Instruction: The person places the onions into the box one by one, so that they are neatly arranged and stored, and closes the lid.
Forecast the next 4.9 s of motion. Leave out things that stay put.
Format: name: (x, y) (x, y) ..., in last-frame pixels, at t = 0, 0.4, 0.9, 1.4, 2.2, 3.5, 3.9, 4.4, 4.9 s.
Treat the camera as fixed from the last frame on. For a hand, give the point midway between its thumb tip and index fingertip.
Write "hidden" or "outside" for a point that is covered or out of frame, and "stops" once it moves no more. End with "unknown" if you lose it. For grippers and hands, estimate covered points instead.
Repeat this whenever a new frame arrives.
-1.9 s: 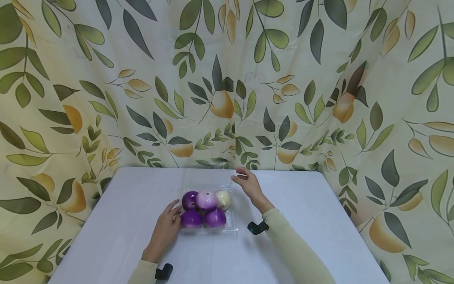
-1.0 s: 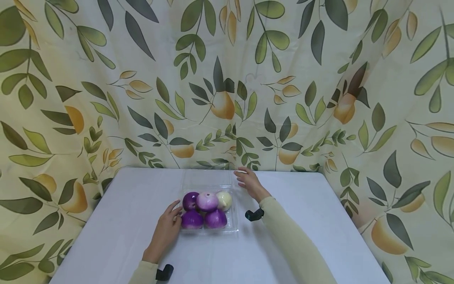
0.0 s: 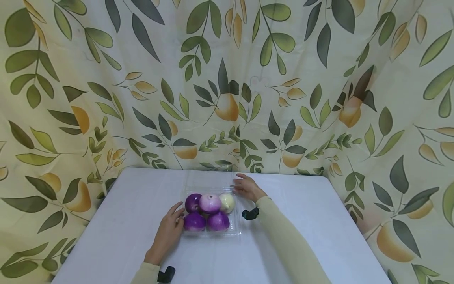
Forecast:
left hand: (192, 212) (192, 213) (192, 213) (192, 213) (193, 213) (194, 212) (191, 207) (185, 181) (186, 161)

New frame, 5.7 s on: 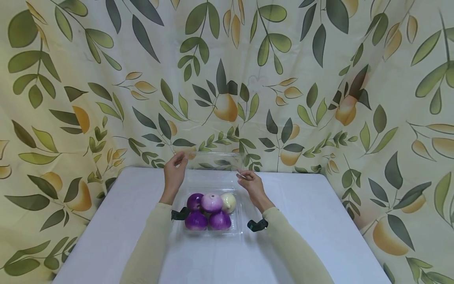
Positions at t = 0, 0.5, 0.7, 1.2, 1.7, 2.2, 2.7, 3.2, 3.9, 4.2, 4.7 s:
left hand: (194, 155) (193, 155) (193, 157) (191, 163) (191, 169) (192, 175) (192, 183) (193, 190) (192, 201) (192, 204) (192, 207)
right hand: (247, 177) (253, 158) (252, 156) (248, 161) (249, 167) (250, 176) (249, 184) (248, 191) (249, 200) (249, 202) (250, 204)

